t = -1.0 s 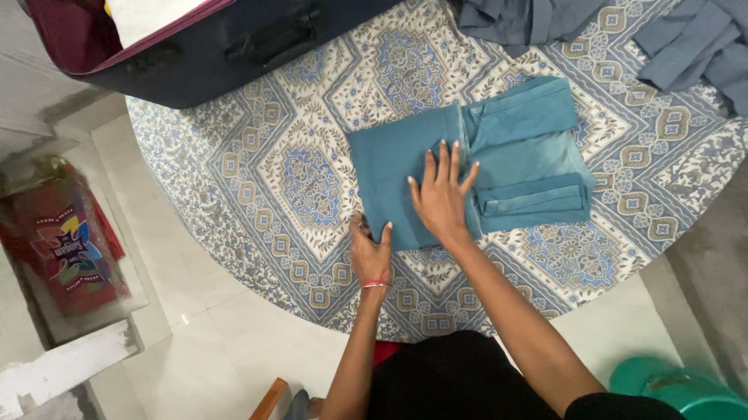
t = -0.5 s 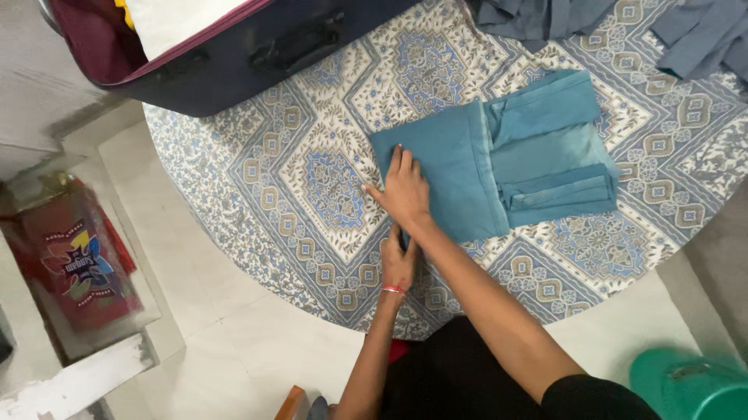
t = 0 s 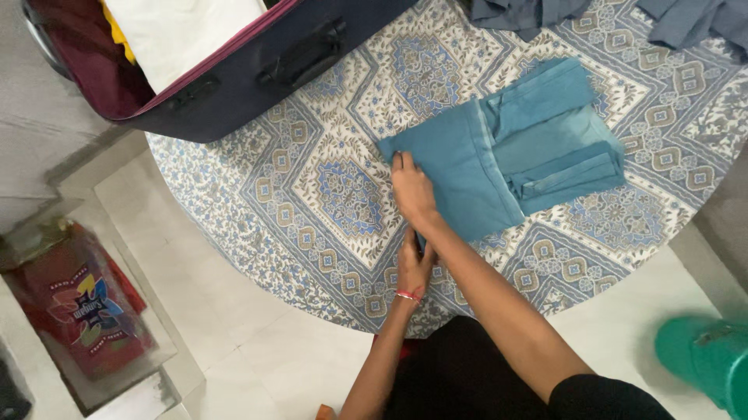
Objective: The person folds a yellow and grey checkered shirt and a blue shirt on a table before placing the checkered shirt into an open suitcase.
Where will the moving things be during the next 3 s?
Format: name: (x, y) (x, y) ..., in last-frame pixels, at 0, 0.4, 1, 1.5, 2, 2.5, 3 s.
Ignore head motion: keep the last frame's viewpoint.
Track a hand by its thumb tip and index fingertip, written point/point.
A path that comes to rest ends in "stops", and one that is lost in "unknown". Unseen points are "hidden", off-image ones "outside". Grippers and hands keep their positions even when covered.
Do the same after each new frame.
teal blue shirt: (500, 157) (457, 168) (469, 156) (475, 148) (473, 145) (489, 141) (477, 144)
left hand: (434, 237)/(426, 229) (401, 250)/(395, 245) (483, 228)/(470, 205) (543, 195)/(534, 168) (505, 178)/(501, 172) (417, 154)/(411, 150) (408, 126)/(394, 123)
right hand: (405, 179)/(401, 154) (359, 175)/(358, 160) (426, 125)/(416, 124) (488, 102)/(483, 105) (490, 106)/(505, 84) (448, 199)/(465, 163) (468, 227)/(463, 183)

